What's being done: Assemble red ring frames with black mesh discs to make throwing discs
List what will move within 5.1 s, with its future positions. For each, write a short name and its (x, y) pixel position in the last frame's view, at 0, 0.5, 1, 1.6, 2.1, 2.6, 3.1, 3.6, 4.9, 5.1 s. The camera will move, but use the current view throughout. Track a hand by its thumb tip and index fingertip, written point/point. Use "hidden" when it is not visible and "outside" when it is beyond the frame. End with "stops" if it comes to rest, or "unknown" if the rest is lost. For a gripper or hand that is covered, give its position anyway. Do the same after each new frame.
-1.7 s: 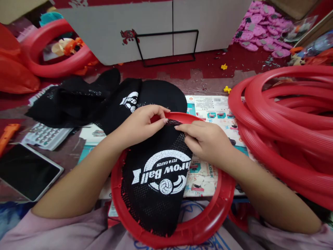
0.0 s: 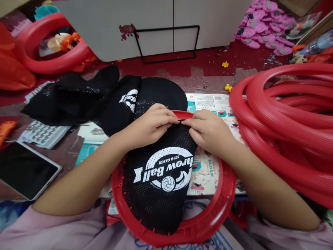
red ring frame: (174, 178) (174, 178) (175, 179) (177, 166) (179, 177) (179, 178) (178, 179) (179, 182) (174, 180) (175, 181)
black mesh Throw Ball disc: (159, 173) (160, 173) (160, 173) (168, 163) (170, 174) (171, 175) (171, 175) (171, 179) (167, 176) (168, 177)
left hand: (171, 123)/(180, 125) (172, 124)/(181, 122) (172, 126)/(180, 124) (161, 120)/(166, 114) (167, 124)/(170, 115) (174, 119)/(170, 124) (173, 119)/(166, 124) (172, 121)/(167, 125) (170, 118)/(167, 121) (172, 117)/(168, 122)
right hand: (190, 125)/(182, 125) (192, 124)/(182, 121) (190, 126)/(186, 125) (196, 132)/(190, 134) (184, 132)/(175, 125) (189, 129)/(176, 124) (188, 130)/(180, 123) (189, 134)/(180, 129) (187, 130)/(181, 126) (188, 130)/(183, 125)

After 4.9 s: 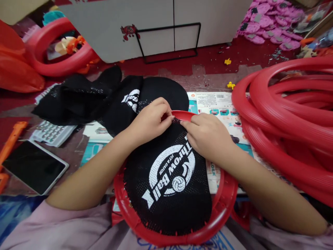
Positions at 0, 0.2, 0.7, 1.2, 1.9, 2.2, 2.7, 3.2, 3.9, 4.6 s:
left hand: (172, 117)/(169, 121) (173, 117)/(170, 121) (174, 127)/(177, 114) (175, 124)/(176, 125) (176, 119)/(172, 123) (173, 124)/(173, 116) (160, 124)/(157, 109) (171, 124)/(171, 123) (171, 120)/(169, 125) (170, 118)/(166, 123)
right hand: (188, 129)/(183, 125) (189, 130)/(185, 124) (187, 134)/(180, 132) (189, 129)/(182, 129) (189, 124)/(185, 123) (188, 139)/(184, 139) (180, 142)/(181, 136) (185, 144)/(186, 142) (187, 134)/(181, 133) (189, 131)/(183, 129)

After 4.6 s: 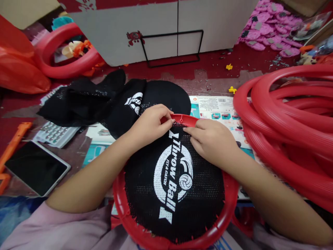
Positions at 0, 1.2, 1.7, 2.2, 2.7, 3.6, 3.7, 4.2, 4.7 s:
black mesh Throw Ball disc: (174, 181) (177, 179) (177, 178) (175, 172) (178, 179) stops
left hand: (172, 120)/(168, 125) (175, 129)/(187, 123) (176, 128)/(186, 123) (172, 121)/(176, 111) (172, 129)/(174, 123) (173, 121)/(172, 126) (173, 121)/(172, 126) (176, 130)/(187, 120) (177, 131)/(188, 126)
right hand: (191, 133)/(185, 131) (195, 123)/(191, 126) (193, 122)/(192, 128) (196, 140)/(189, 121) (190, 133)/(189, 136) (190, 133)/(183, 131) (190, 134)/(182, 132) (198, 122)/(189, 112) (197, 123)/(189, 114)

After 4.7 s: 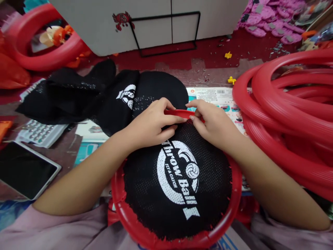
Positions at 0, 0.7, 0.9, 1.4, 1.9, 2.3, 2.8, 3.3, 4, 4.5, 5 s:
red ring frame: (176, 180) (175, 175) (175, 169) (177, 178) (177, 178) (178, 176) (178, 177) (179, 178) (180, 175) (180, 177) (176, 174)
black mesh Throw Ball disc: (178, 176) (175, 170) (174, 165) (177, 175) (177, 175) (178, 172) (178, 173) (179, 172) (180, 171) (180, 172) (177, 170)
left hand: (174, 125)/(186, 120) (171, 116)/(175, 106) (165, 111)/(166, 103) (177, 122)/(178, 122) (173, 116)/(169, 120) (171, 114)/(169, 117) (171, 115)/(170, 117) (169, 114)/(168, 117) (170, 117)/(178, 111) (178, 121)/(185, 118) (175, 119)/(178, 117)
right hand: (195, 116)/(186, 106) (195, 119)/(198, 121) (196, 125)/(204, 130) (193, 127)/(194, 131) (195, 120)/(196, 126) (196, 118)/(197, 123) (194, 118)/(198, 124) (193, 116)/(195, 120) (195, 112)/(196, 117) (194, 116)/(196, 122) (204, 124)/(204, 130)

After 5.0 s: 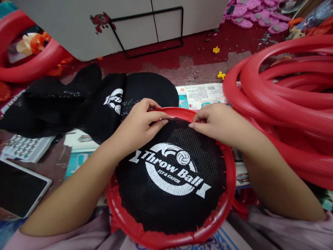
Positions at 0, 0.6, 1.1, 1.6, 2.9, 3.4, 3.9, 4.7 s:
left hand: (165, 122)/(169, 120) (166, 122)/(171, 119) (166, 123)/(171, 119) (164, 123)/(179, 115) unknown
right hand: (195, 125)/(196, 131) (197, 117)/(198, 124) (197, 120)/(198, 126) (197, 116)/(198, 122) (280, 58)/(298, 50) unknown

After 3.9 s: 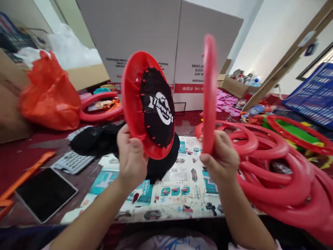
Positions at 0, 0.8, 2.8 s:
red ring frame: hidden (160, 116) (178, 179)
red ring frame: (209, 97) (163, 118) (177, 164)
right hand: (201, 156)/(201, 133) (172, 162)/(169, 147) (217, 184)/(208, 156)

